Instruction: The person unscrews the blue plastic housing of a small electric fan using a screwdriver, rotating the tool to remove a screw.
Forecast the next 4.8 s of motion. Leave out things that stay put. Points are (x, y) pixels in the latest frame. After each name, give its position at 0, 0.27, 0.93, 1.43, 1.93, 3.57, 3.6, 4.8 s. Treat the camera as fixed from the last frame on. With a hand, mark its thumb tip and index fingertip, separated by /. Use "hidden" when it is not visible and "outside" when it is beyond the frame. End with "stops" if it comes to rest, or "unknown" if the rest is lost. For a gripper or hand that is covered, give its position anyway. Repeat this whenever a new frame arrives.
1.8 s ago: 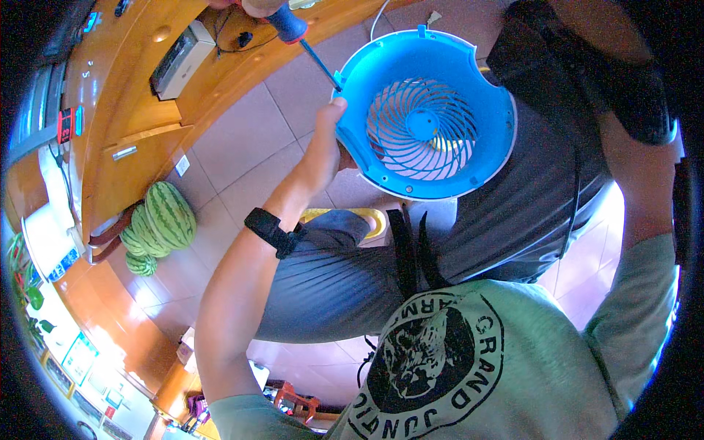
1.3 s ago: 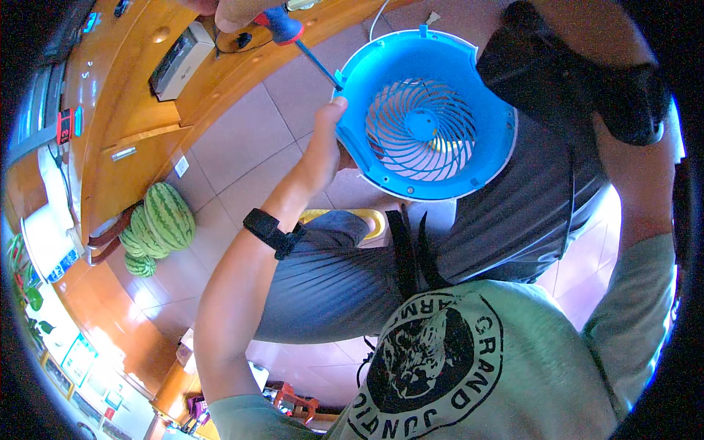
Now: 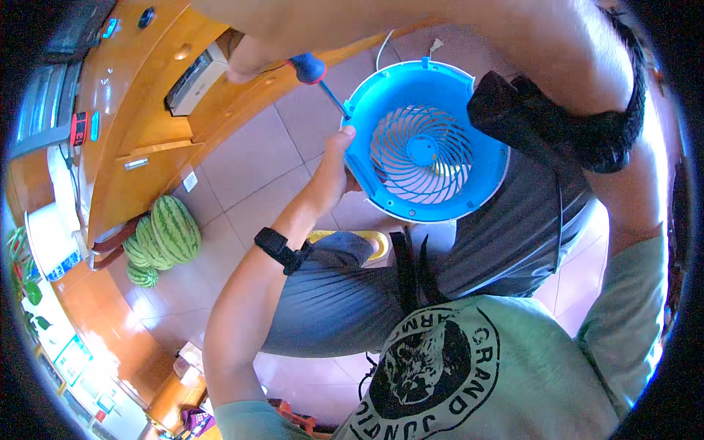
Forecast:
blue and white fan housing: (425, 143) (430, 140) (421, 145) (425, 144) (426, 141) (416, 122) (419, 122) (368, 121)
left hand: (346, 120)/(380, 138) (352, 118)/(385, 135) (344, 125)/(378, 141) (350, 122)/(379, 140) (347, 117)/(378, 138) (355, 97)/(367, 95) (360, 93)/(372, 90) (315, 97)/(309, 69)

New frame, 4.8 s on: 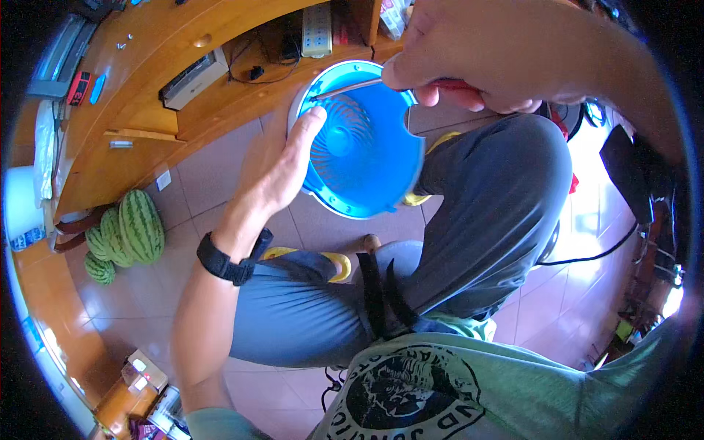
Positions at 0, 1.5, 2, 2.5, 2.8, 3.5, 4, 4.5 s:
blue and white fan housing: (355, 139) (313, 123) (314, 130) (318, 132) (308, 136) (329, 128) stops
red and black screwdriver: (401, 80) (335, 51) (348, 62) (333, 62) (281, 62) (270, 63) (266, 62) (261, 76)
left hand: (317, 108)/(309, 85) (273, 87)/(264, 66) (282, 95)/(269, 72) (279, 94)/(273, 76) (280, 86)/(282, 72) (270, 90)/(286, 79) (270, 85)/(289, 75) (265, 88)/(281, 75)
right hand: (438, 112)/(449, 95) (383, 70)/(400, 57) (361, 66)/(400, 65) (370, 55)/(387, 16) (339, 12)/outside outside outside outside

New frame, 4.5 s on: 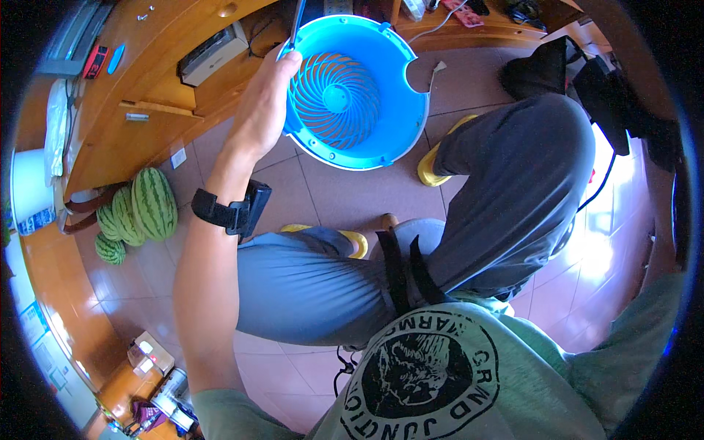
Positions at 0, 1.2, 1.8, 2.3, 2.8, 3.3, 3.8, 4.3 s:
red and black screwdriver: (300, 11) (309, 6) (317, 4) (320, 3) (332, 0) (317, 7) (314, 15) (327, 1)
left hand: (292, 49)/(306, 43) (298, 51)/(317, 43) (303, 56)/(314, 42) (304, 54)/(317, 45) (302, 54)/(317, 43) (302, 60)/(312, 48) (317, 49)/(330, 40) (290, 58)/(302, 50)

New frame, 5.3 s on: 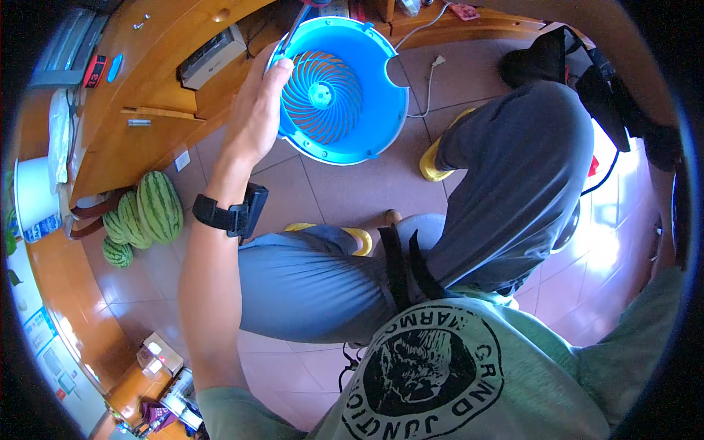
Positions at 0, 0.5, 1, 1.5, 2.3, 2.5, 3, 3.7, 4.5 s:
blue and white fan housing: (336, 91) (338, 86) (318, 93) (290, 91) (281, 82) (283, 64) (256, 83) (311, 150) (264, 132)
red and black screwdriver: (310, 5) (355, 5) (351, 19) (381, 4) (370, 31) (385, 34) (402, 57) (332, 36) (328, 110)
left hand: (284, 60)/(287, 46) (286, 59)/(278, 44) (286, 62)/(267, 43) (255, 69)/(245, 51) (179, 91)/(215, 69) (245, 105)/(217, 83) (217, 123)/(174, 87) (277, 152)/(260, 99) (243, 131)/(216, 101)
right hand: outside (376, 18)/outside (377, 10)/(392, 1) (389, 35)/(424, 44) (342, 59)/(353, 71) (351, 53)/(356, 65) (386, 54)/(384, 71) (328, 77)/(333, 43) (345, 125)/(348, 105)

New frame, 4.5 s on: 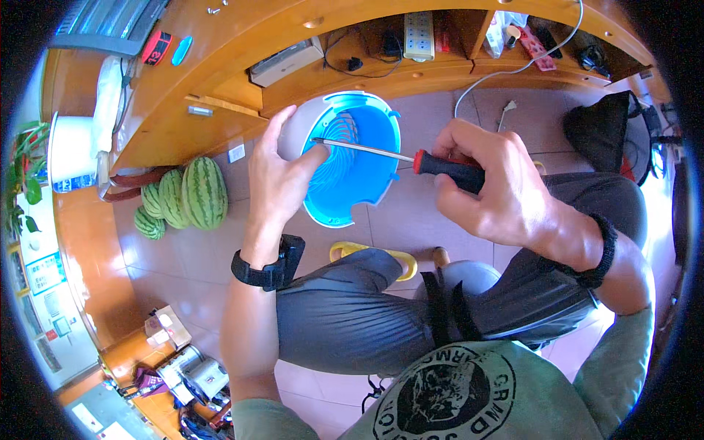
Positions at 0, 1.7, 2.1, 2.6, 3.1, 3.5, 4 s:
blue and white fan housing: (341, 157) (330, 148) (343, 137) (331, 135) (329, 133) (329, 135) (369, 159)
red and black screwdriver: (425, 163) (390, 159) (398, 153) (402, 143) (405, 151) (395, 135) (430, 101)
left hand: (320, 152)/(293, 112) (315, 141)/(279, 110) (319, 143)/(284, 105) (306, 150)/(268, 96) (308, 141)/(271, 93) (303, 141)/(267, 97) (335, 153)/(315, 109)
right hand: (440, 184)/(444, 162) (414, 185)/(414, 160) (407, 177)/(416, 162) (420, 161)/(426, 139) (413, 167)/(425, 167) (440, 164)/(427, 130) (450, 103)/(483, 47)

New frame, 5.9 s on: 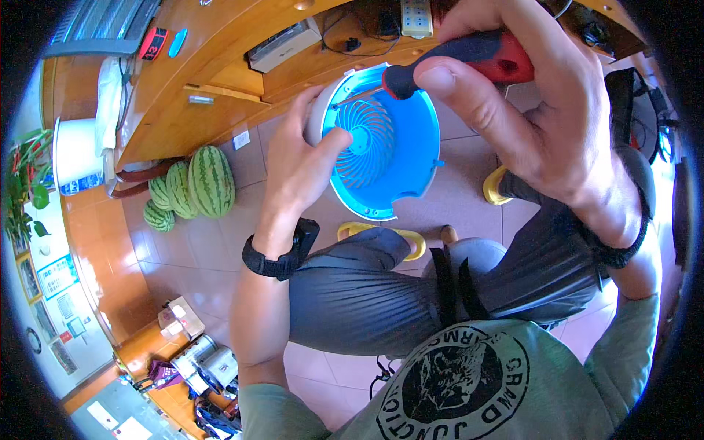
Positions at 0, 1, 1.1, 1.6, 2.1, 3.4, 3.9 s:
blue and white fan housing: (374, 141) (370, 139) (369, 136) (367, 131) (365, 128) (351, 124) (345, 125)
red and black screwdriver: (403, 80) (391, 78) (392, 78) (390, 76) (388, 70) (375, 70) (367, 66)
left hand: (344, 133)/(324, 91) (342, 129)/(315, 98) (343, 129)/(315, 98) (338, 125)/(312, 96) (337, 123)/(309, 96) (327, 119)/(296, 89) (320, 124)/(288, 97)
right hand: (420, 94)/(451, 30) (419, 77)/(440, 40) (419, 81)/(443, 41) (419, 70)/(445, 35) (410, 74)/(437, 32) (392, 62)/(431, 45) (394, 59)/(421, 32)

